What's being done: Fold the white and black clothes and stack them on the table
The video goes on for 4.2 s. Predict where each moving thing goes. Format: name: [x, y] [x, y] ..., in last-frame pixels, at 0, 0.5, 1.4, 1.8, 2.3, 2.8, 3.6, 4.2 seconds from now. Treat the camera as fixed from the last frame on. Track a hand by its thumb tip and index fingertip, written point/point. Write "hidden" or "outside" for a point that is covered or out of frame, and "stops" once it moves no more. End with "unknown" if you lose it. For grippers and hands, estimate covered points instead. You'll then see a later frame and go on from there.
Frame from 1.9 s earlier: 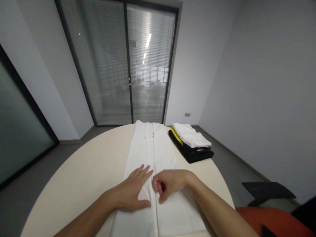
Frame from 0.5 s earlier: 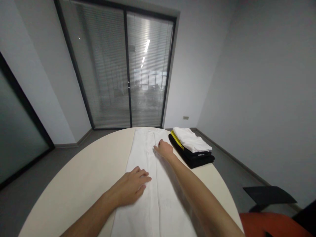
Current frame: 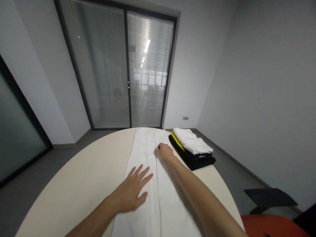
white garment: [154, 171] [154, 171] [154, 173] [155, 174] [155, 177] [156, 178] stops
left hand: [143, 194]/[153, 176] [143, 194]/[154, 177] [143, 194]/[154, 177] [145, 195]/[153, 176] [146, 197]/[153, 177] [147, 195]/[156, 183] [165, 220]/[166, 220] outside
right hand: [157, 150]/[159, 149] [155, 145]/[157, 145] [154, 149]/[152, 146] [152, 156]/[154, 148] [155, 163]/[157, 164] [157, 168]/[157, 169] [159, 176]/[155, 177] [158, 176]/[154, 178]

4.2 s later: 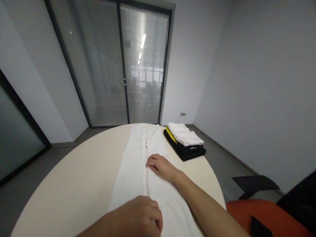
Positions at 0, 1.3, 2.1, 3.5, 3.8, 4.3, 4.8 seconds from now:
white garment: [148, 169] [147, 168] [144, 166] [146, 165] [143, 161] stops
left hand: outside [136, 193]/[143, 196] [141, 191]/[144, 195] [147, 199]/[155, 177] stops
right hand: [150, 166]/[147, 167] [149, 160]/[145, 157] [146, 143]/[146, 144] [142, 143]/[145, 143] [139, 137]/[142, 139] [143, 136]/[142, 135] [130, 141]/[133, 136]

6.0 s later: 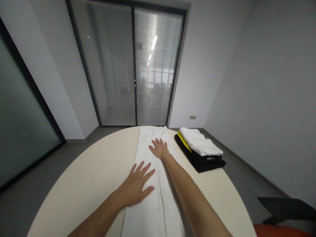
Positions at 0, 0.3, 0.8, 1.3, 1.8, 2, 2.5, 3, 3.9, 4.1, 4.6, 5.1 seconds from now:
white garment: [157, 169] [157, 172] [161, 177] [159, 174] [159, 174] [159, 174] [159, 174] [160, 178] [162, 176] [162, 175] [161, 172] [159, 170]
left hand: [152, 188]/[155, 171] [153, 187]/[155, 171] [161, 214]/[164, 186] [158, 196]/[160, 177] [146, 196]/[149, 177] [143, 192]/[145, 174] [141, 191]/[144, 173] [144, 196]/[147, 185] [152, 182]/[149, 186] [150, 179]/[149, 181] [147, 174]/[146, 174] [142, 178]/[141, 175]
right hand: [150, 146]/[152, 141] [155, 157]/[156, 147] unknown

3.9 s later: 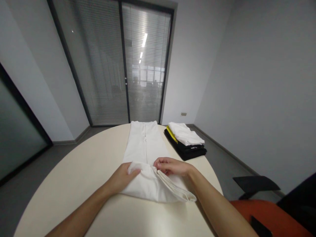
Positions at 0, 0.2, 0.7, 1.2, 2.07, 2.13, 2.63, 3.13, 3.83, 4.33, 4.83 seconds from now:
white garment: [150, 163] [150, 162] [149, 161] [148, 160] [148, 164] [148, 162] [148, 172] [149, 179] [150, 184] stops
left hand: [141, 169]/[139, 174] [139, 167]/[139, 170] [137, 163]/[136, 164] [132, 168]/[132, 166] [131, 165]/[134, 165] [130, 159]/[132, 160] [130, 173]/[130, 174] [129, 174]/[128, 177] [132, 177]/[132, 177] [130, 167]/[130, 171] [131, 157]/[131, 156]
right hand: [158, 167]/[155, 169] [174, 165]/[156, 162] [175, 169]/[166, 162] [163, 164]/[161, 159] [164, 156]/[163, 156] [164, 152]/[162, 152] [163, 165]/[160, 160] [162, 165]/[161, 164] [165, 170]/[162, 166] [167, 161]/[166, 163] [161, 153]/[160, 151]

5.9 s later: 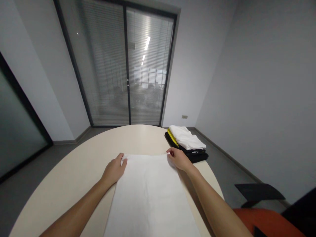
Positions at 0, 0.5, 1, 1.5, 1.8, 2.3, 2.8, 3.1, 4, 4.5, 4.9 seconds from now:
white garment: [149, 192] [149, 192] [149, 191] [148, 188] [149, 187] [148, 182] [148, 171] [147, 172] [149, 185] stops
left hand: [125, 159]/[126, 159] [126, 155]/[125, 152] [126, 156]/[124, 150] [123, 157]/[122, 148] [137, 172]/[138, 160] [139, 176]/[141, 166] [145, 193]/[149, 172] [139, 186]/[144, 168] [124, 161]/[123, 153] [127, 158]/[125, 157] [128, 160]/[126, 159]
right hand: [169, 154]/[168, 153] [168, 152]/[165, 150] [168, 151]/[166, 148] [165, 155]/[161, 152] [156, 163]/[156, 154] [154, 179]/[152, 159] [150, 173]/[148, 157] [153, 166]/[151, 155] [168, 155]/[170, 158] [164, 151]/[165, 151] [165, 152]/[167, 150]

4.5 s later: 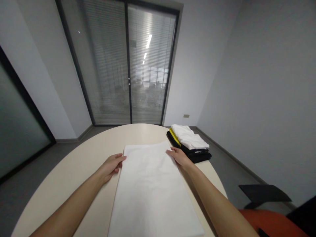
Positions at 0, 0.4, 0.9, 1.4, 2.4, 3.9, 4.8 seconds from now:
white garment: [151, 184] [151, 183] [149, 177] [149, 179] [147, 172] [142, 173] [147, 170]
left hand: [128, 157]/[126, 156] [130, 159]/[127, 158] [125, 154]/[125, 151] [117, 167]/[120, 165] [122, 177]/[125, 174] [133, 172]/[135, 159] [143, 184]/[147, 166]
right hand: [166, 151]/[167, 150] [167, 151]/[169, 149] [170, 145]/[171, 145] [179, 162]/[171, 155] [174, 172]/[173, 167] [147, 194]/[141, 166] [156, 162]/[155, 152]

